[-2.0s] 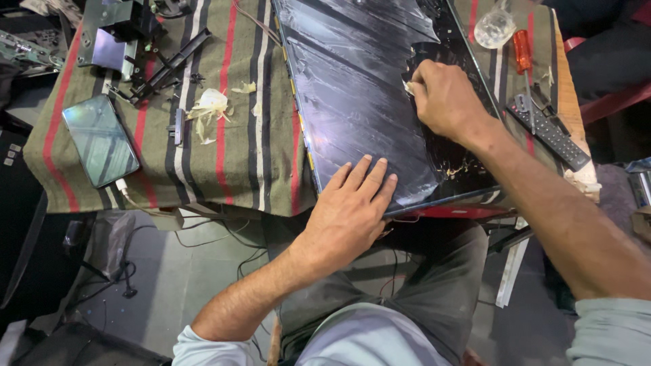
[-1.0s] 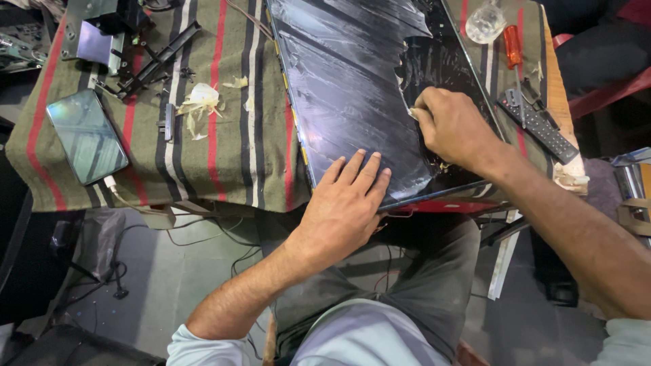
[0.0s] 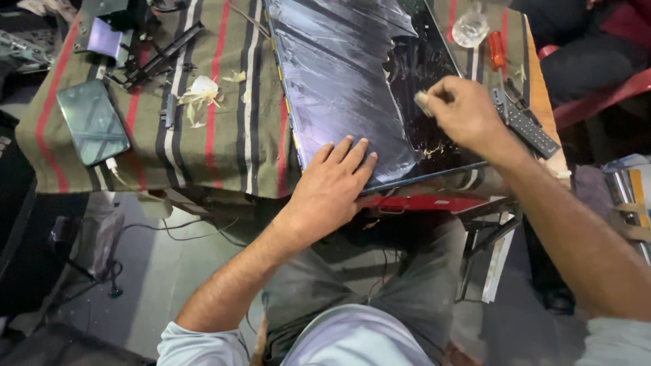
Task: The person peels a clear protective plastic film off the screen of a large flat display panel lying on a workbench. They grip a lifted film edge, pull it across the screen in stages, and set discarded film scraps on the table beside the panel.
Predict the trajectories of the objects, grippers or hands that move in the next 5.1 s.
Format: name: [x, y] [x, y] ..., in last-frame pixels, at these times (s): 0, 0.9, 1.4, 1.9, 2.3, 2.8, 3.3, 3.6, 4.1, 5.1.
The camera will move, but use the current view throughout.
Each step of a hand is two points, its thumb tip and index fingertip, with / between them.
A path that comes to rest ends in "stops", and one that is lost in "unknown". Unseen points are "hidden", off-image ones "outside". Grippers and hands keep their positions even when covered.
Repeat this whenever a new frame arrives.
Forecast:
small razor blade: [422, 100] [397, 73] [398, 82] [399, 91] [400, 97] [404, 109] [408, 126] [406, 87] [394, 71] [404, 105]
left hand: [367, 200]/[372, 154] [365, 197]/[374, 149] [366, 198]/[375, 149] [375, 194]/[371, 127] [383, 193]/[374, 110] [384, 191]/[375, 110] [381, 190]/[379, 111] stops
right hand: [418, 96]/[426, 100] [392, 70]/[404, 68] [397, 79]/[405, 77] [399, 88]/[404, 86] [402, 96]/[407, 93] [405, 106]/[410, 103] [410, 125]/[417, 124] [400, 84]/[412, 81] [388, 69]/[401, 69] [405, 102]/[412, 101]

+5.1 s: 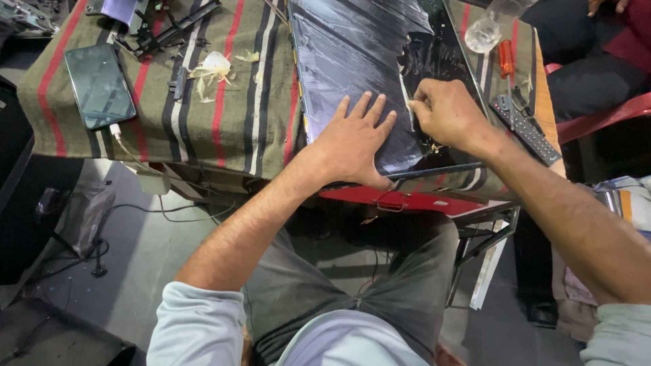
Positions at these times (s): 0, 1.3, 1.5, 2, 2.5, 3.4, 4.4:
small razor blade: [411, 105] [405, 76] [405, 80] [406, 98] [406, 103] [406, 101] [415, 112]
crumpled scrap of translucent film: hidden hidden hidden [401, 83] [399, 92] [395, 46] [393, 120]
left hand: [385, 188]/[389, 111] [384, 188]/[387, 112] [383, 189]/[387, 112] [386, 189]/[386, 111] [381, 115]/[399, 84] [399, 45]/[403, 43] [388, 129]/[393, 125]
right hand: [412, 102]/[419, 102] [405, 70]/[415, 73] [405, 76]/[413, 77] [408, 95]/[417, 97] [408, 100]/[414, 104] [407, 98]/[414, 105] [419, 111]/[422, 119]

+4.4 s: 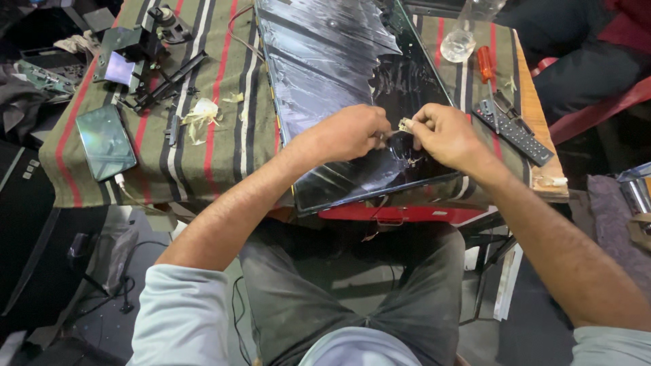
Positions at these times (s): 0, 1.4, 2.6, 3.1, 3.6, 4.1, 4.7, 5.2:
small razor blade: [405, 125] [404, 125] [385, 97] [386, 106] [393, 123] [389, 95] [389, 107] [393, 121]
crumpled scrap of translucent film: [384, 135] [314, 87] [213, 106] [214, 106] [215, 105] [217, 106] [208, 106] [208, 106]
left hand: [379, 145]/[383, 140] [300, 101]/[304, 99] [212, 89]/[213, 89] [223, 80]/[216, 94] [205, 86]/[210, 87] [215, 80]/[212, 81] [279, 109]/[279, 97] [374, 213]/[366, 157]
right hand: [408, 124]/[413, 131] [405, 124]/[410, 131] [381, 94]/[392, 96] [387, 104]/[397, 105] [393, 122]/[402, 124] [383, 90]/[397, 93] [389, 106]/[398, 107] [392, 118]/[403, 119]

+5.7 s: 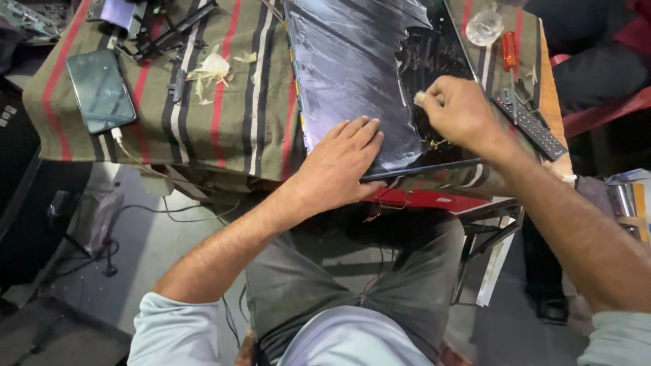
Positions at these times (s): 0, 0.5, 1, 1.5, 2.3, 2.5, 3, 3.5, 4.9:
small razor blade: [420, 99] [404, 86] [407, 102] [409, 120] [409, 108] [412, 122] [414, 137] [428, 107] [407, 92]
left hand: [379, 187]/[376, 132] [377, 188]/[378, 134] [377, 186]/[377, 133] [377, 185]/[377, 133] [375, 186]/[378, 133] [376, 186]/[377, 133] [377, 185]/[378, 132] [394, 141]/[403, 123] [387, 190]/[380, 110]
right hand: [417, 97]/[428, 100] [403, 84]/[415, 86] [408, 101]/[417, 102] [408, 119]/[418, 117] [411, 107]/[421, 108] [413, 122]/[422, 121] [417, 138]/[427, 140] [428, 107]/[434, 117] [407, 91]/[414, 91]

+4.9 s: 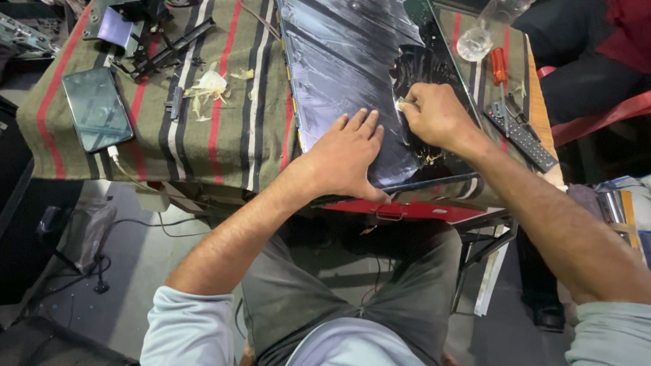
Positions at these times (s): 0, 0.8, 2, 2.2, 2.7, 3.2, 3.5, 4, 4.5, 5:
small razor blade: [401, 105] [420, 104] [498, 95] [502, 121] [485, 147] [485, 148] [485, 148] [485, 148] [485, 148] hidden
small razor blade: [498, 110] [498, 110] [498, 110] [498, 110] [498, 110] [498, 110] [496, 106] [509, 97] [453, 80] [403, 78]
left hand: [383, 203]/[375, 124] [382, 202]/[374, 125] [398, 179]/[402, 161] [343, 147]/[345, 133] [332, 144]/[334, 135] [333, 149]/[333, 139] [331, 151]/[332, 140] [340, 155]/[339, 142] [371, 184]/[368, 157] [373, 208]/[377, 163]
right hand: [401, 105]/[408, 105] [419, 107]/[425, 114] [483, 93]/[480, 96] [499, 120]/[491, 128] [492, 134]/[484, 146] [481, 120]/[480, 98] [478, 120]/[479, 102] [494, 97]/[497, 101] [453, 80]/[451, 69] [404, 76]/[407, 79]

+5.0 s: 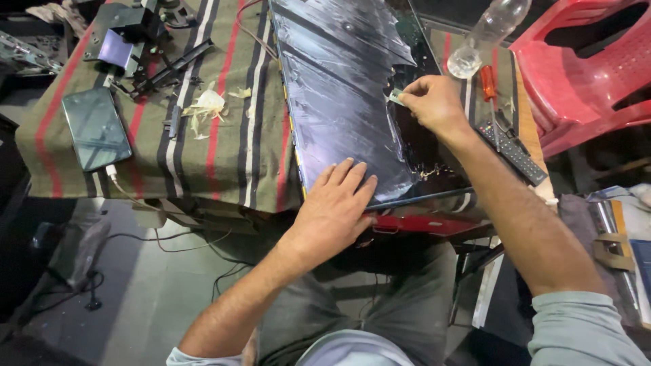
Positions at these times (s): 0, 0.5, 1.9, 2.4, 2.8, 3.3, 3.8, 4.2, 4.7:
small razor blade: [397, 97] [394, 92] [399, 110] [400, 122] [402, 136] [411, 157] [398, 85] [396, 93] [397, 108]
left hand: [370, 221]/[373, 177] [367, 213]/[377, 175] [370, 208]/[380, 175] [370, 209]/[380, 174] [368, 210]/[379, 174] [367, 212]/[381, 176] [373, 206]/[380, 174] stops
right hand: [397, 92]/[401, 94] [391, 84]/[398, 89] [401, 107]/[407, 107] [403, 119]/[409, 120] [407, 134]/[412, 134] [414, 156]/[422, 157] [394, 78]/[404, 80] [396, 86]/[404, 88] [401, 104]/[407, 106]

